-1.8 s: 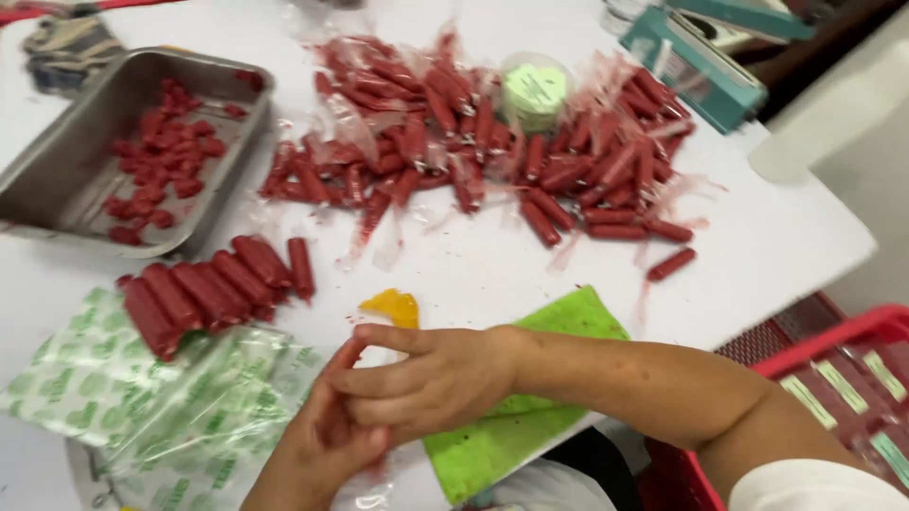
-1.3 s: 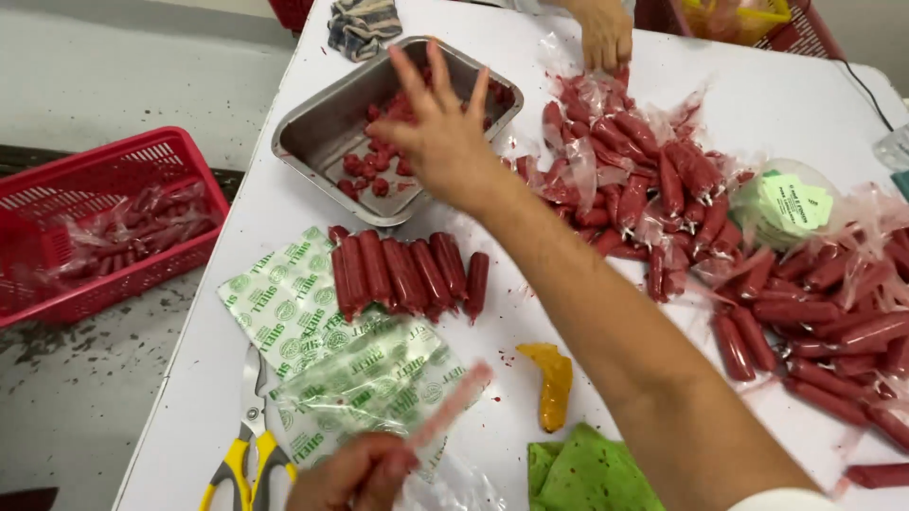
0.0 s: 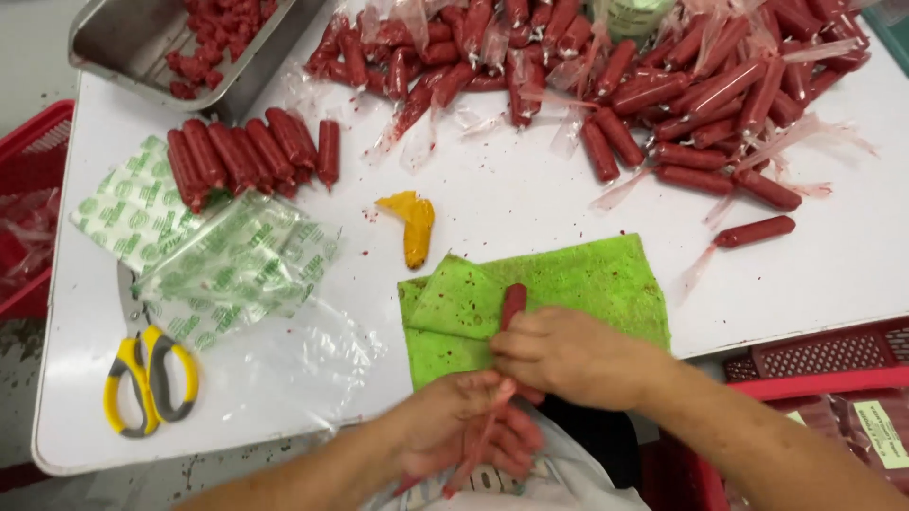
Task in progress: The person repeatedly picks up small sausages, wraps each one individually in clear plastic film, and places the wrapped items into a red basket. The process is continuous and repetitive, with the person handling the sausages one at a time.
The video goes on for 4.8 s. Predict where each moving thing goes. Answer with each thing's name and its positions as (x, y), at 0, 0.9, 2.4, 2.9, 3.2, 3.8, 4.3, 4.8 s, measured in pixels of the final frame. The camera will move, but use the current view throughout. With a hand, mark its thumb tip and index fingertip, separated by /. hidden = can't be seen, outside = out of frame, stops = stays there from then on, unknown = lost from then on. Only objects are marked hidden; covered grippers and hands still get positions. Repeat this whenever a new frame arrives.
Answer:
red sausage in clear film: (516, 329) (518, 298) hidden hidden hidden hidden hidden hidden
red sausage in clear film: hidden hidden (504, 105) (500, 300) (475, 330) (478, 381) (495, 257) (523, 301)
left hand: (506, 386)/(529, 398) (536, 341)/(516, 298) (475, 94)/(473, 106) (392, 264)/(396, 249) (451, 404)/(464, 421) (508, 352)/(517, 355) (487, 283)/(492, 283) (533, 322)/(524, 295)
right hand: (517, 376)/(501, 363) (531, 315)/(514, 324) (498, 124)/(489, 112) (501, 300)/(498, 308) (463, 409)/(461, 394) (527, 341)/(526, 335) (506, 279)/(506, 285) (527, 310)/(514, 307)

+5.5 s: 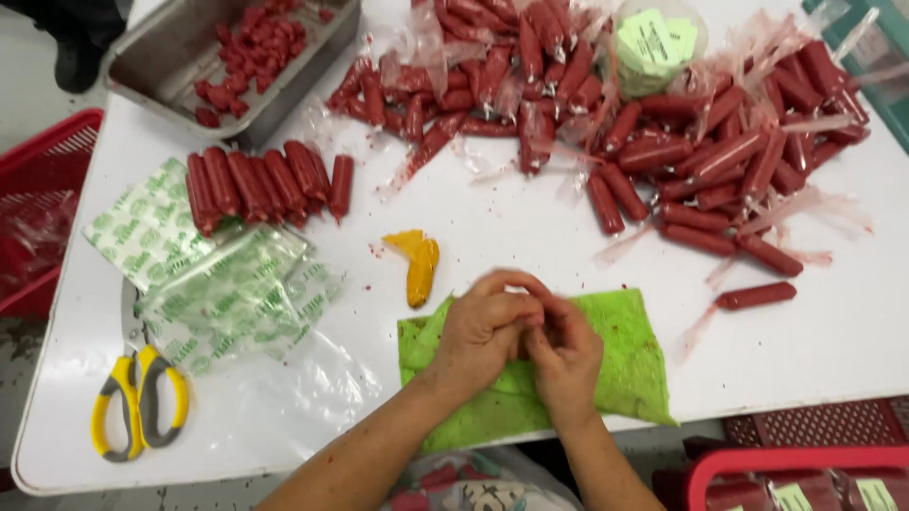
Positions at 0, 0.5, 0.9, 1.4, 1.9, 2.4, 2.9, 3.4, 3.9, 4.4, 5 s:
red sausage in clear film: (528, 329) (697, 181) hidden hidden hidden hidden hidden hidden hidden hidden hidden
red sausage in clear film: hidden hidden (497, 161) (523, 318) (505, 408) (508, 338) (519, 354) (516, 328) (519, 355) hidden hidden
left hand: (537, 318)/(556, 319) (445, 107)/(464, 88) (542, 103)/(549, 95) (536, 291)/(560, 310) (474, 482)/(474, 499) (533, 385)/(546, 396) (533, 373)/(505, 354) (529, 397)/(526, 331) (510, 344)/(535, 347) (527, 102)/(520, 84) (502, 288)/(524, 257)
right hand: (529, 320)/(546, 303) (696, 140)/(688, 138) (539, 121)/(527, 97) (533, 323)/(527, 299) (493, 470)/(477, 464) (540, 361)/(543, 365) (537, 375)/(509, 358) (523, 323)/(528, 308) (511, 339)/(498, 323) (701, 143)/(757, 72) (495, 288)/(483, 304)

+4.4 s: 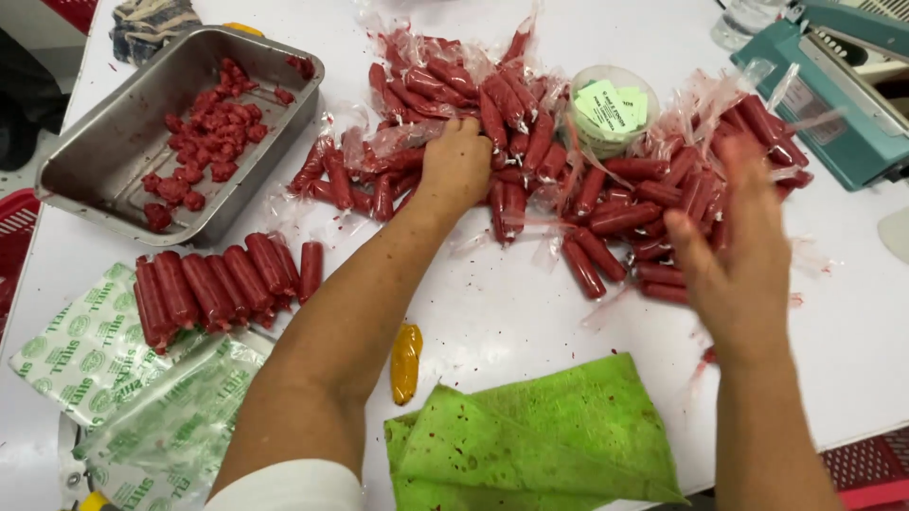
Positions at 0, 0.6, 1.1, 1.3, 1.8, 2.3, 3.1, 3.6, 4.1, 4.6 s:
red sausage in clear film: hidden (484, 434) (526, 501) (476, 498) outside (511, 467) (611, 319) (590, 292) (536, 326) (568, 332)
left hand: (488, 170)/(478, 154) (485, 390)/(504, 354) outside outside outside outside/(508, 471) (631, 327)/(632, 329) (576, 302)/(577, 303) (581, 353)/(589, 369) (565, 360)/(572, 354)
right hand: (660, 223)/(701, 159) (478, 381)/(466, 399) outside outside outside (532, 493)/(506, 488) (596, 338)/(581, 318) (576, 325)/(578, 321) (598, 336)/(605, 333) (593, 361)/(596, 352)

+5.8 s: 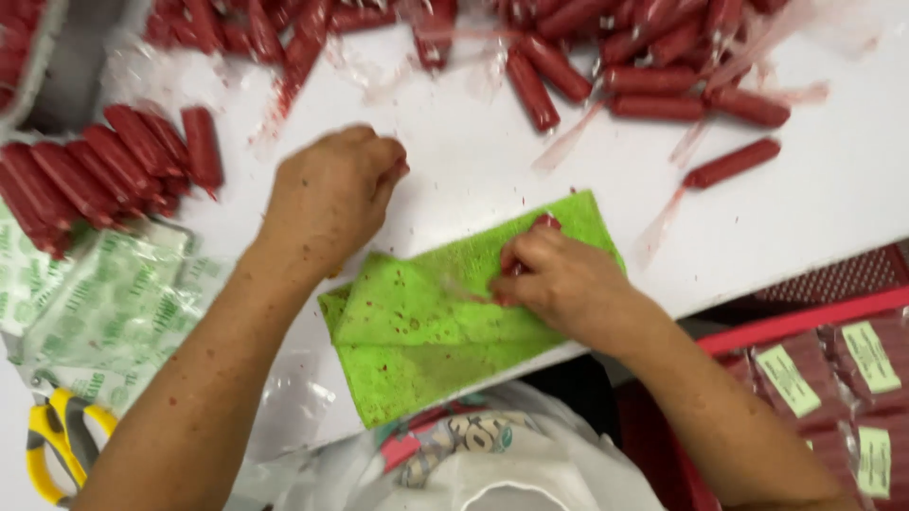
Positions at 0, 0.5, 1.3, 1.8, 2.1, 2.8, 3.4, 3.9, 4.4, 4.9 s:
red sausage in clear film: (531, 247) (659, 175) (635, 177) stops
red sausage in clear film: hidden hidden (418, 279) (446, 350) (446, 431) (441, 353) (476, 299) (685, 12) hidden hidden
red sausage in clear film: hidden hidden hidden hidden hidden hidden hidden outside (469, 239) (519, 385)
left hand: (400, 166)/(396, 168) outside (390, 265)/(409, 276) (366, 407)/(411, 404) (426, 477)/(438, 469) (417, 321)/(416, 334) (453, 295)/(435, 259) outside (462, 268)/(444, 224) outside/(452, 483)
right hand: (503, 293)/(493, 281) (629, 171)/(666, 107) (437, 304)/(410, 285) (426, 423)/(425, 413) (465, 483)/(453, 485) (470, 340)/(459, 342) (452, 293)/(467, 274) outside (487, 154)/(450, 155) (514, 385)/(517, 391)

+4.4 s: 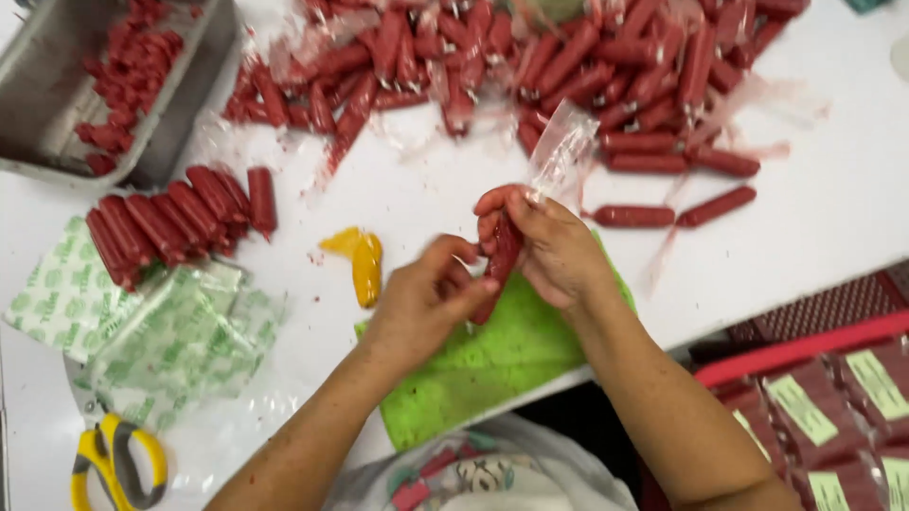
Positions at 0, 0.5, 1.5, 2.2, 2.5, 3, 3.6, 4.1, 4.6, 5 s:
red sausage in clear film: (497, 267) (550, 385) (483, 323) (528, 319) (542, 352) (691, 37) hidden hidden hidden hidden
red sausage in clear film: hidden hidden hidden hidden hidden (493, 34) (504, 275) (526, 340) outside (475, 358)
left hand: (493, 290)/(475, 255) (486, 445)/(504, 448) (515, 366)/(514, 361) (515, 327)/(489, 294) (514, 323)/(532, 337) (513, 57)/(489, 58) (502, 267)/(529, 291) (369, 498)/(400, 416) outside (487, 368)/(507, 379)
right hand: (511, 196)/(479, 200) (546, 382)/(547, 393) (514, 344)/(514, 347) (511, 317)/(535, 300) (533, 341)/(518, 331) (676, 56)/(671, 57) (525, 314)/(494, 300) (486, 410)/(484, 412) outside (514, 343)/(507, 341)

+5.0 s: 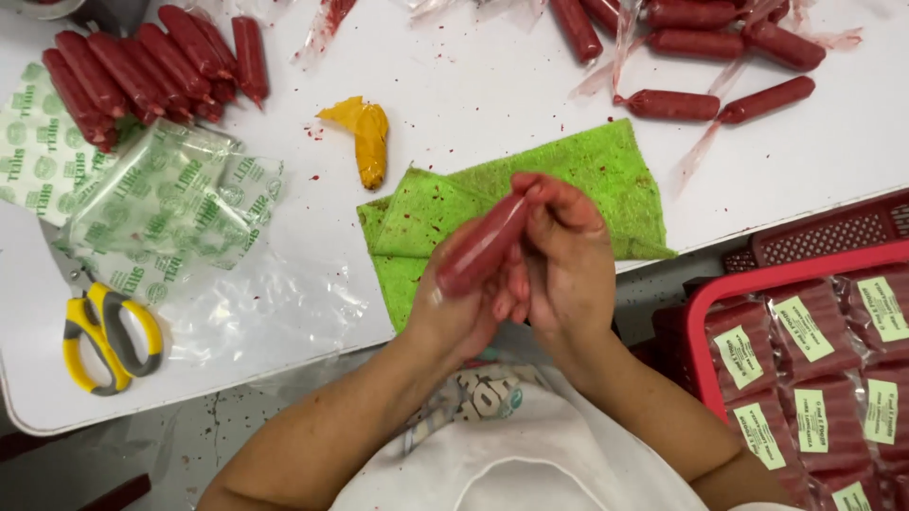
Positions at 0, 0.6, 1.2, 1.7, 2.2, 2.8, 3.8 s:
red sausage in clear film: (483, 246) (513, 234) (534, 207) (670, 107) outside outside hidden
red sausage in clear film: hidden hidden hidden outside (494, 115) (519, 245) (472, 263)
left hand: (502, 236)/(522, 253) (548, 270)/(519, 219) (550, 184)/(564, 182) outside (441, 123)/(411, 109) (501, 237)/(492, 237) (497, 243)/(511, 249)
right hand: (536, 206)/(529, 205) (531, 234)/(511, 239) (532, 193)/(531, 182) outside (560, 61)/(514, 43) (527, 259)/(528, 281) (521, 231)/(522, 230)

